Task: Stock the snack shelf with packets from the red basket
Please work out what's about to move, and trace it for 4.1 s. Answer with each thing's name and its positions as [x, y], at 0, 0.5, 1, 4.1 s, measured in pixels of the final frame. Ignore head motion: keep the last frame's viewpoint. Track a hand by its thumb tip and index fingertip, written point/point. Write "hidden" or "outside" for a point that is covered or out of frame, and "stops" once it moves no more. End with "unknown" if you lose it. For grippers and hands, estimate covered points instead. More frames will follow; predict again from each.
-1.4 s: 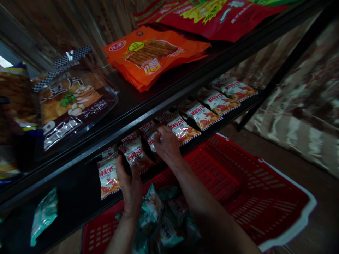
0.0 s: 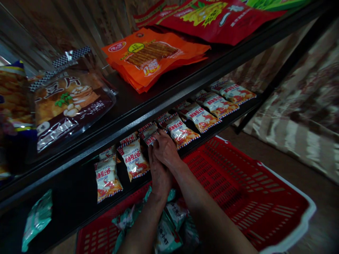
white and orange snack packet: [108, 179] [108, 179] [108, 179] [103, 167]
right hand: [156, 141]/[151, 138] [158, 143]/[152, 139] [153, 140]/[148, 137] [102, 168]/[104, 154]

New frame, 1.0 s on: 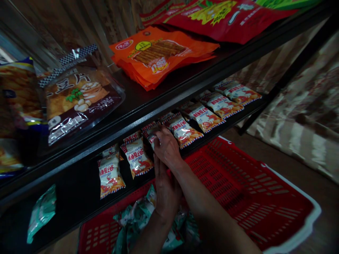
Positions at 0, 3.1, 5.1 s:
white and orange snack packet: [111, 176] [106, 164] [102, 169]
right hand: [157, 138]/[151, 135] [106, 165]/[108, 151] [105, 189]/[99, 172]

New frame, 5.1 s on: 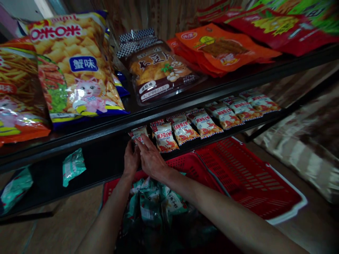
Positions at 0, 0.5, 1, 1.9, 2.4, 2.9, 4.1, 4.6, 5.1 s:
right hand: [142, 155]/[136, 141] [161, 182]/[154, 170] [159, 196]/[151, 186] unknown

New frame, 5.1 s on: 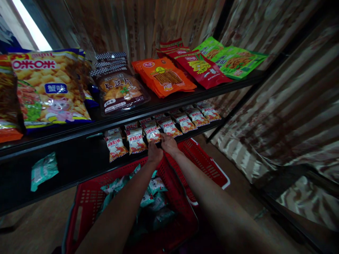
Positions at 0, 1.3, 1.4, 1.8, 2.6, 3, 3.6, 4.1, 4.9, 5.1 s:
teal snack packet: hidden hidden hidden hidden hidden [98, 206] [82, 201] [82, 199] [79, 200] [80, 205]
left hand: [159, 149]/[156, 140] [107, 233]/[117, 223] [99, 239]/[110, 227] outside/[97, 242] outside/[82, 247] [68, 238]/[82, 220] [62, 211]/[71, 202] [48, 206]/[59, 202] [52, 214]/[62, 209] [53, 219]/[63, 211]
right hand: [163, 141]/[159, 135] [142, 167]/[138, 168] [138, 177]/[134, 179] [124, 231]/[121, 236] [117, 225]/[121, 204] [111, 214]/[118, 203] [90, 218]/[98, 203] [96, 213]/[102, 194] [102, 205]/[93, 193] [106, 200]/[94, 193]

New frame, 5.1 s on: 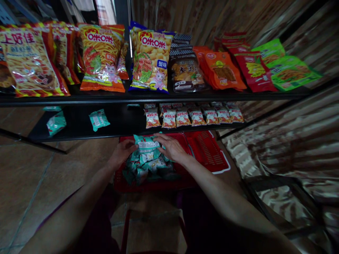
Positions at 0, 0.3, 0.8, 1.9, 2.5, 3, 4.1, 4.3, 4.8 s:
teal snack packet: [147, 145] [149, 149] [148, 143] [150, 139] [159, 145] [160, 146] [141, 139] stops
left hand: [140, 145]/[137, 145] [141, 146]/[138, 148] [141, 149]/[135, 152] [147, 151]/[140, 153] [149, 154]/[144, 157] [149, 148]/[150, 148] [133, 133]/[132, 136] [132, 133]/[131, 135] [130, 131]/[129, 133]
right hand: [160, 148]/[152, 141] [161, 147]/[152, 144] [160, 142]/[156, 127] [161, 133]/[162, 133] [168, 130]/[171, 131] [168, 131]/[170, 132] [153, 143]/[155, 144] [152, 145]/[157, 146] [152, 148]/[154, 147]

